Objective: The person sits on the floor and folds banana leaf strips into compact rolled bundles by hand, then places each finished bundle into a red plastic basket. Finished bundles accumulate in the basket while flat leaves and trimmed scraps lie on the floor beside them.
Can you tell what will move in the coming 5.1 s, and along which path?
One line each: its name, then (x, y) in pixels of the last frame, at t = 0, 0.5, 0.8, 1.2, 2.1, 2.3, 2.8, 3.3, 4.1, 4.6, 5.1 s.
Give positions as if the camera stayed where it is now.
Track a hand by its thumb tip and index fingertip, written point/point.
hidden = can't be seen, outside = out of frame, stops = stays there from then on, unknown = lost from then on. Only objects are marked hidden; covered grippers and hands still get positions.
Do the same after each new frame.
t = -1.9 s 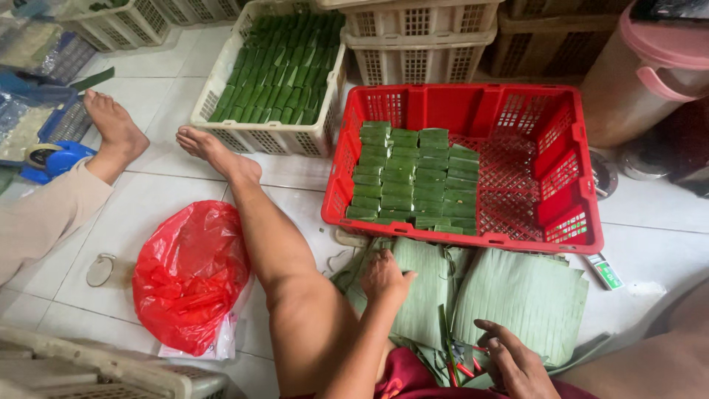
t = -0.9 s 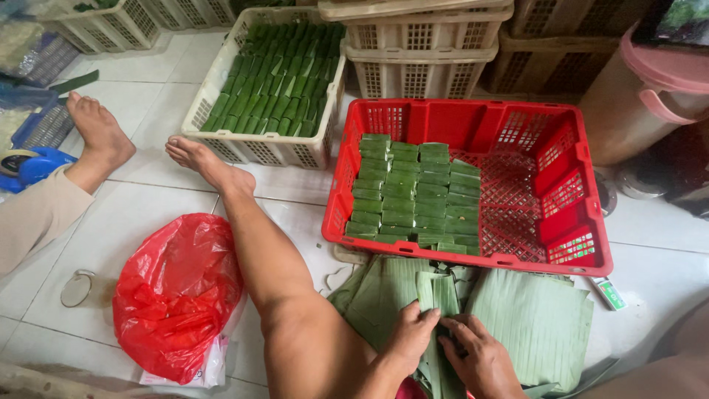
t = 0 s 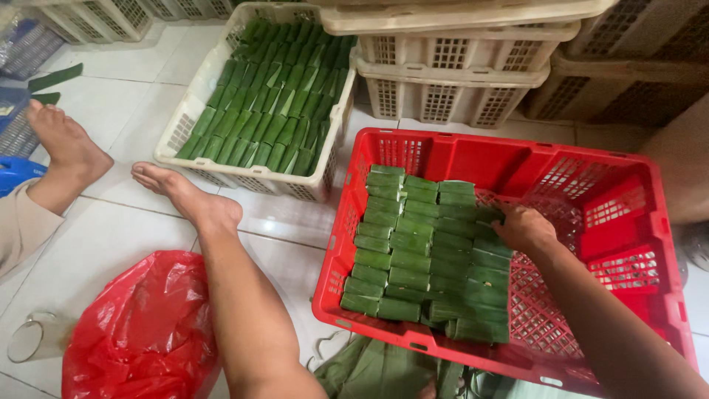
banana leaf sheet: (449, 380) outside outside outside outside outside outside outside outside stops
small leaf-wrapped roll: (491, 216) (494, 234) outside outside hidden hidden hidden hidden hidden hidden hidden
left hand: (141, 172)/(143, 176) (428, 367)/(429, 366) outside outside outside outside outside outside outside outside outside
right hand: (489, 222)/(495, 200) (488, 254)/(499, 232) outside outside outside outside outside outside outside outside outside

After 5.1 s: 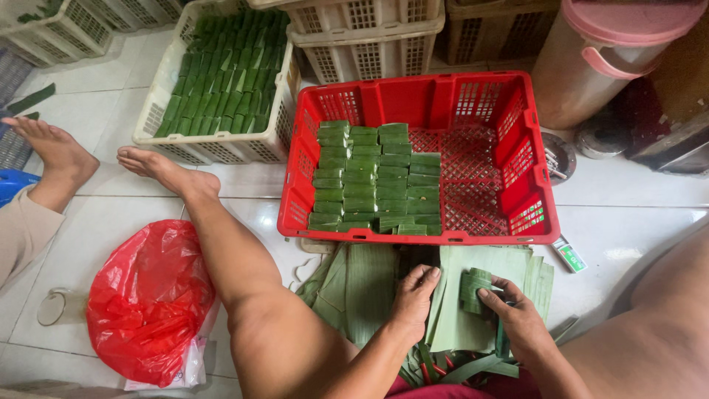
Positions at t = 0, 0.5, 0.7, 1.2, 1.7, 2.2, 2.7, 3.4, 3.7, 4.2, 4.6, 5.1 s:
teal stapler: (502, 337) (494, 351) (466, 371) (461, 363) (442, 384) (459, 378) (458, 372) (459, 371) (454, 372) (452, 354) (478, 351) (490, 345)
banana leaf sheet: (476, 293) (462, 298) (434, 322) hidden hidden hidden hidden hidden hidden hidden (457, 304) (467, 300)
banana leaf sheet: (465, 299) (408, 321) (420, 329) (418, 358) (400, 359) (418, 363) (419, 346) (422, 366) (421, 354) (410, 347) (353, 295) (362, 295)
banana leaf sheet: hidden hidden hidden hidden hidden hidden hidden hidden hidden (418, 311) (418, 311) (435, 305)
left hand: (438, 273)/(442, 280) (399, 302)/(404, 294) (391, 314)/(396, 296) (418, 366)/(418, 345) (409, 383)/(405, 329) (400, 366)/(405, 337) (406, 361)/(400, 345) (397, 366)/(406, 340) (402, 368)/(406, 342) (395, 336)/(388, 336) (359, 293)/(349, 275) (412, 276)/(405, 276)
right hand: (482, 292)/(483, 282) (473, 306)/(476, 291) (447, 330)/(447, 319) (439, 353)/(432, 342) (420, 385)/(418, 340) (427, 372)/(429, 332) (430, 364)/(438, 330) (437, 360)/(436, 333) (427, 371)/(429, 325) (428, 346)/(436, 327) (468, 302)/(466, 297) (476, 300)/(474, 288)

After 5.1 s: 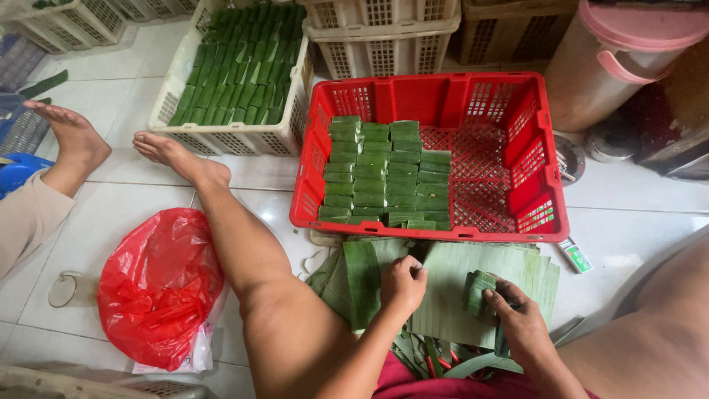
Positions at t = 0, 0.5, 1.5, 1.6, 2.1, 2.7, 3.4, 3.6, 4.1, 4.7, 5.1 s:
teal stapler: (501, 336) (492, 341) (470, 353) (466, 356) (480, 367) (474, 382) (468, 387) (467, 389) (465, 394) (472, 395) (477, 396)
banana leaf sheet: (452, 294) (465, 326) (427, 337) (431, 341) (431, 351) (413, 370) (412, 388) (407, 389) (418, 384) (416, 393) (407, 384)
left hand: (424, 268)/(417, 268) (452, 305)/(445, 276) (445, 344)/(442, 304) (442, 341)/(429, 292) (439, 345)/(433, 323) (434, 360)/(435, 322) (415, 345)/(416, 338) (414, 339)/(414, 336) (415, 338)/(419, 341) (427, 342)/(417, 345) (420, 325)/(430, 341)
right hand: (488, 293)/(486, 282) (475, 305)/(469, 300) (445, 354)/(446, 313) (439, 356)/(447, 313) (455, 349)/(455, 322) (442, 337)/(442, 326) (446, 333)/(445, 331) (441, 350)/(439, 334) (441, 348)/(432, 341) (442, 339)/(442, 334) (460, 350)/(456, 345)

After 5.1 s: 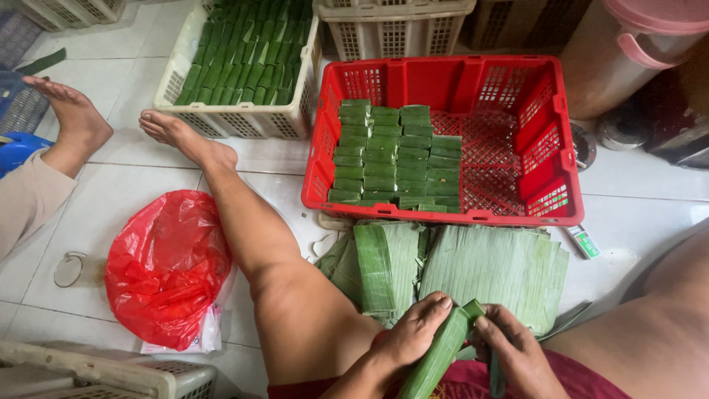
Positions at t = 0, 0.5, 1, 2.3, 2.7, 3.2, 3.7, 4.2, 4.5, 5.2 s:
teal stapler: (496, 371) (481, 367) (473, 360) (511, 361) (506, 364) (488, 375) (495, 379) (494, 365) (485, 377) (463, 369)
banana leaf sheet: (440, 352) (428, 377) (427, 384) (462, 353) (454, 372) (448, 382) (451, 382) (454, 379) (437, 366) (431, 379)
left hand: (445, 299)/(455, 315) (460, 336)/(450, 336) (463, 348)/(453, 340) (463, 361)/(457, 321) (447, 339)/(456, 333) (437, 356)/(435, 346) (440, 353)/(438, 348) (450, 344)/(448, 348) (434, 324)/(443, 329) (440, 347)/(437, 348)
right hand: (480, 327)/(474, 322) (464, 383)/(467, 327) (465, 379)/(466, 343) (489, 352)/(488, 337) (472, 335)/(475, 334) (458, 365)/(460, 347) (467, 369)/(464, 354) (470, 345)/(469, 342) (471, 344)/(467, 328) (450, 385)/(453, 336)

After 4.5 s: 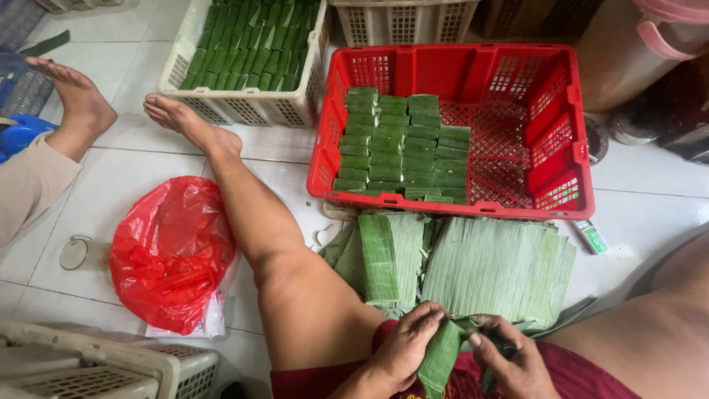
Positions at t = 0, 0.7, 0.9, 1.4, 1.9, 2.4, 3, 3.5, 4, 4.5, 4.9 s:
teal stapler: (490, 368) (468, 360) (465, 363) (486, 336) (522, 327) (496, 284) (486, 298) (464, 261) (432, 260) (464, 113) hidden
banana leaf sheet: (391, 258) (391, 258) (391, 258) (391, 258) (391, 258) (396, 259) (443, 270) (398, 247) (404, 246) (399, 196) (404, 184)
banana leaf sheet: (442, 356) (436, 369) (433, 373) (205, 323) hidden hidden hidden hidden hidden hidden hidden
left hand: (440, 314)/(449, 319) (446, 337)/(443, 338) (447, 342)/(443, 345) (168, 299)/(208, 279) (354, 261)/(346, 251) (383, 252)/(377, 252) (432, 263)/(433, 244) (387, 247)/(398, 232) (407, 235)/(403, 224) (199, 62)/(199, 64) (173, 40)/(171, 51)
right hand: (476, 336)/(473, 319) (454, 375)/(458, 327) (452, 374)/(457, 338) (483, 316)/(466, 313) (551, 280)/(503, 304) (496, 286)/(488, 276) (463, 270)/(456, 269) (441, 250)/(440, 249) (414, 258)/(417, 237) (457, 110)/(454, 106) (433, 116)/(432, 104)

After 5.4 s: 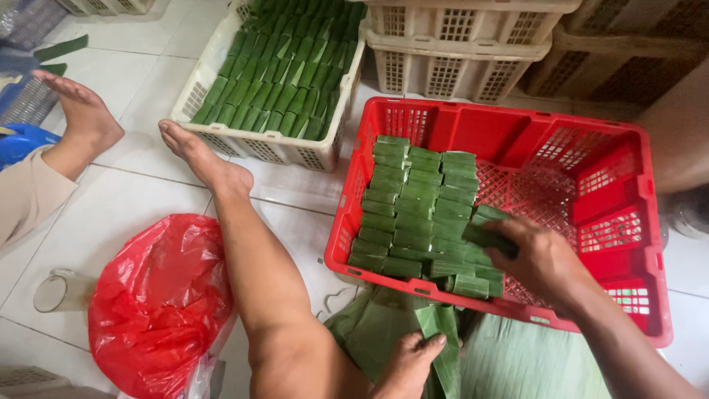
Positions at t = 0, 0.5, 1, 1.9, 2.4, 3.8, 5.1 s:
banana leaf sheet: (443, 346) outside outside outside outside hidden hidden
small leaf-wrapped roll: (491, 237) (456, 375) hidden hidden hidden hidden hidden
left hand: (400, 282)/(411, 279) (444, 374)/(457, 370) outside outside outside/(485, 381) outside outside
right hand: (493, 255)/(490, 231) outside outside outside outside outside outside

